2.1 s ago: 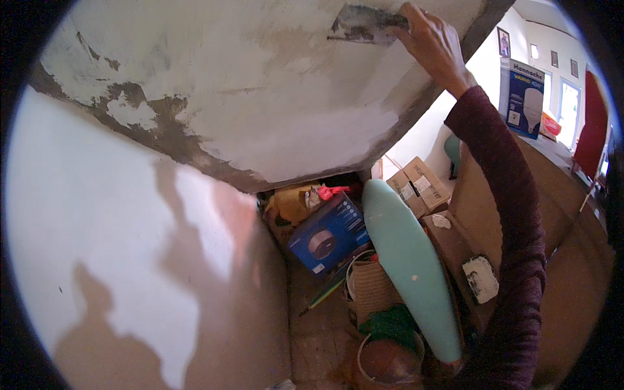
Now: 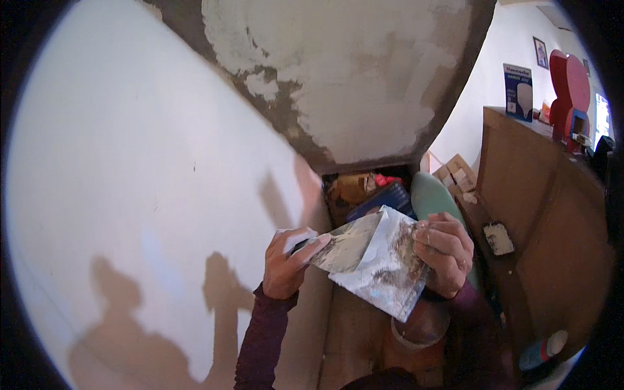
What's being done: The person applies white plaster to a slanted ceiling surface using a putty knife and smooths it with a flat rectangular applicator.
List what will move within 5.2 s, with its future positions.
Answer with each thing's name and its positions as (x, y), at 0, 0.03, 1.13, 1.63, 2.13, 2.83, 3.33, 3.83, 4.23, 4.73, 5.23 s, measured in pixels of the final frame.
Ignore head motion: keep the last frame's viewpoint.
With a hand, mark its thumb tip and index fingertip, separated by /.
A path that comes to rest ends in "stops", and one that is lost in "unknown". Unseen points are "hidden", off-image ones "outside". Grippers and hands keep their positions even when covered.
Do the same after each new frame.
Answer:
flat rectangular metal applicator: (388, 263) (388, 261) (411, 116) (404, 111) (423, 127) (404, 113) (424, 121) (372, 199) (358, 213) (372, 222) (391, 193)
putty knife with teal handle: (330, 249) (328, 243) hidden hidden hidden hidden hidden (326, 272) (342, 249) (338, 239) (337, 260)
left hand: (312, 255)/(323, 238) (311, 249)/(321, 232) (329, 342)/(320, 333) (327, 341)/(317, 330) (317, 347)/(319, 340) (317, 345)/(320, 341) (317, 342)/(318, 338) (321, 282)/(317, 278) (335, 253)/(334, 253) (337, 251)/(333, 247) (332, 272)/(330, 268)
right hand: (409, 258)/(420, 249) (413, 254)/(424, 245) (404, 123)/(405, 119) (399, 119)/(400, 115) (414, 135)/(417, 135) (407, 120)/(414, 121) (418, 128)/(419, 126) (382, 200)/(372, 199) (367, 214)/(365, 214) (387, 225)/(383, 218) (401, 195)/(401, 188)

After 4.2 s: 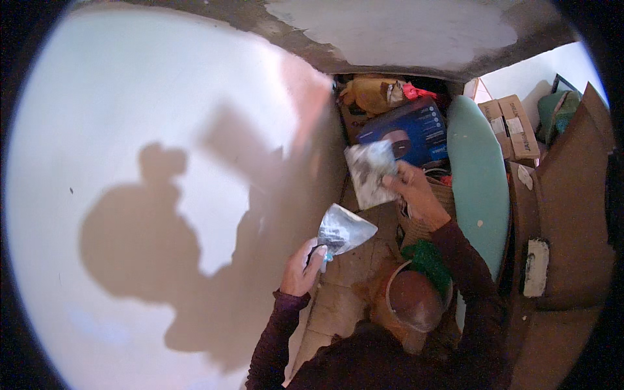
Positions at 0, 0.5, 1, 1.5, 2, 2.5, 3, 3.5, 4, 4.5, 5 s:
flat rectangular metal applicator: (372, 174) (389, 221) (436, 170) (473, 28) (510, 34) (508, 36) (370, 182) (379, 181) (412, 162) (474, 27) (468, 26)
putty knife with teal handle: (335, 237) (331, 225) (329, 244) hidden hidden hidden (319, 202) (342, 180) (358, 179) (288, 280) (285, 284)
left hand: (323, 248)/(323, 240) (325, 249)/(322, 235) (318, 265)/(316, 255) (288, 303)/(289, 295) (296, 314)/(302, 306) (295, 315)/(296, 307) (346, 217)/(318, 203) (365, 198)/(343, 176) (383, 202)/(364, 181) (307, 292)/(297, 293) (302, 306)/(293, 300)
right hand: (386, 180)/(384, 175) (412, 228)/(409, 223) (453, 178)/(456, 169) (471, 38)/(469, 33) (513, 46)/(514, 39) (505, 44)/(506, 43) (370, 196)/(364, 186) (359, 219)/(392, 183) (399, 180)/(424, 148) (461, 13)/(477, 31) (455, 14)/(476, 28)

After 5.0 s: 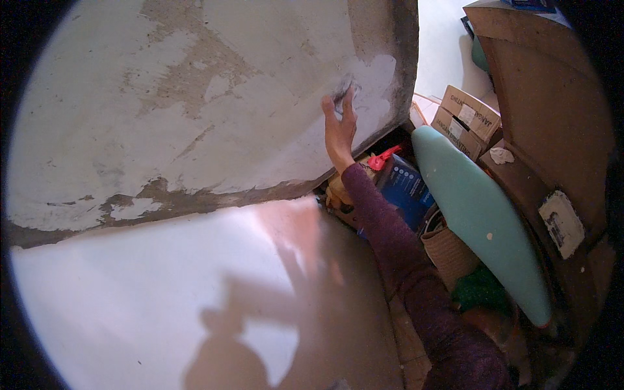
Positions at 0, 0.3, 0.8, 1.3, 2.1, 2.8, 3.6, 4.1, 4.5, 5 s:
flat rectangular metal applicator: (343, 95) (333, 102) (332, 108) (330, 115) (420, 305) (470, 372) (569, 296) (568, 298) (570, 306) (563, 308)
putty knife with teal handle: (335, 385) (337, 387) (340, 388) (352, 386) (370, 382) outside (521, 304) (552, 232) (550, 228) (553, 226)
left hand: outside outside outside outside outside/(380, 389) outside (506, 331)/(508, 302) (547, 248)/(541, 230) (544, 240)/(539, 226) (547, 236)/(543, 220)
right hand: (323, 99)/(353, 87) (311, 108)/(345, 97) (310, 113)/(342, 96) (312, 122)/(346, 100) (435, 306)/(412, 300) (472, 381)/(475, 370) (572, 306)/(572, 294) (573, 306)/(573, 290) (572, 311)/(573, 296) (565, 313)/(567, 300)

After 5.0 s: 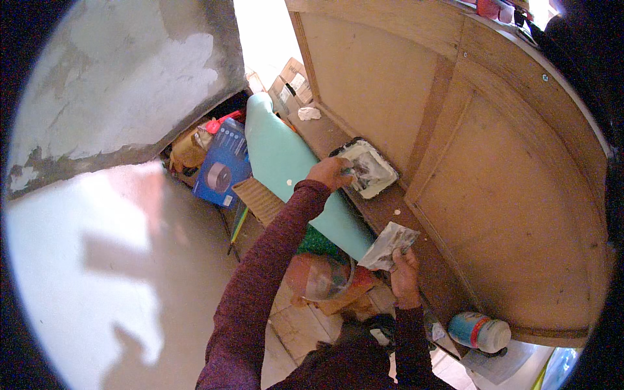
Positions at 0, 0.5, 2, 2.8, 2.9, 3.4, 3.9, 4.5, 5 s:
flat rectangular metal applicator: (389, 247) (390, 243) (349, 222) (299, 303) (289, 310) (285, 307) (277, 318) (267, 320) (260, 319)
putty knife with teal handle: (360, 171) (344, 167) (277, 230) (260, 329) (259, 331) (241, 334) (241, 335) (225, 334) (213, 319)
left hand: (351, 179)/(348, 166) (337, 188)/(328, 169) (269, 253)/(261, 239) (249, 350)/(249, 325) (249, 352)/(249, 328) (264, 345)/(253, 339) (269, 342)/(258, 343) (254, 342)/(243, 339) (241, 331)/(226, 323)
right hand: (392, 251)/(393, 239) (397, 247)/(395, 234) (357, 231)/(346, 219) (308, 304)/(294, 288) (299, 312)/(286, 294) (293, 310)/(284, 297) (289, 324)/(283, 321) (294, 317)/(290, 310) (296, 311)/(259, 319)

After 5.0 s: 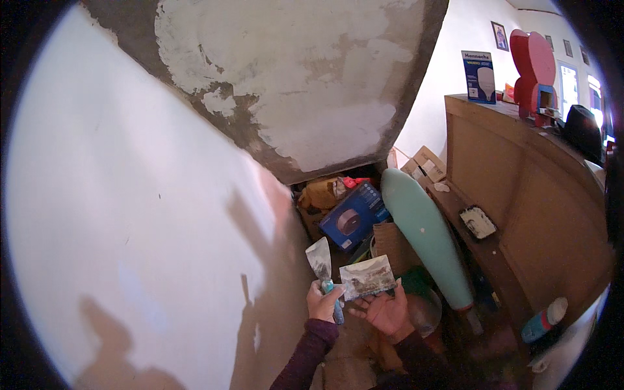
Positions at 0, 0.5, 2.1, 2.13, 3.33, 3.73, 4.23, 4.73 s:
flat rectangular metal applicator: (367, 277) (362, 275) (364, 70) (371, 73) (312, 115) (338, 84) (347, 79) (320, 73)
putty knife with teal handle: (323, 267) (319, 256) (288, 341) (288, 338) hidden hidden hidden hidden
left hand: (342, 286)/(329, 280) (335, 276)/(321, 272) (312, 356)/(304, 357) (312, 355)/(303, 356) (308, 364)/(305, 370) (315, 364)/(309, 367) (320, 374)/(305, 372) (327, 380)/(313, 373)
right hand: (400, 277)/(365, 277) (383, 287)/(357, 270) (359, 93)/(356, 70) (363, 93)/(361, 70) (292, 127)/(317, 108) (320, 100)/(340, 76) (331, 95)/(342, 71) (299, 88)/(318, 63)

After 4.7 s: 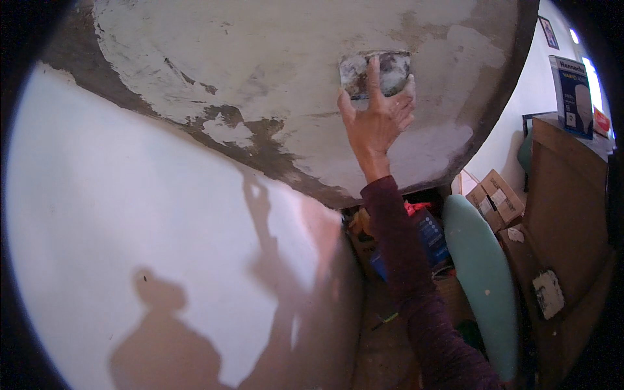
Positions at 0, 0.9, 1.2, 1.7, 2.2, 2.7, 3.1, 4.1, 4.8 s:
flat rectangular metal applicator: (374, 75) (399, 85) (367, 108) (409, 110) (397, 101) (428, 94) (393, 119) (365, 106) (330, 326)
putty knife with teal handle: hidden hidden outside hidden hidden hidden hidden hidden (315, 366)
left hand: outside outside outside outside outside outside outside outside (309, 388)/(310, 376)
right hand: (345, 95)/(372, 60) (365, 99)/(401, 71) (344, 128)/(367, 94) (389, 128)/(406, 102) (366, 108)/(401, 89) (397, 100)/(438, 88) (371, 137)/(396, 108) (335, 116)/(375, 95) (371, 338)/(324, 320)

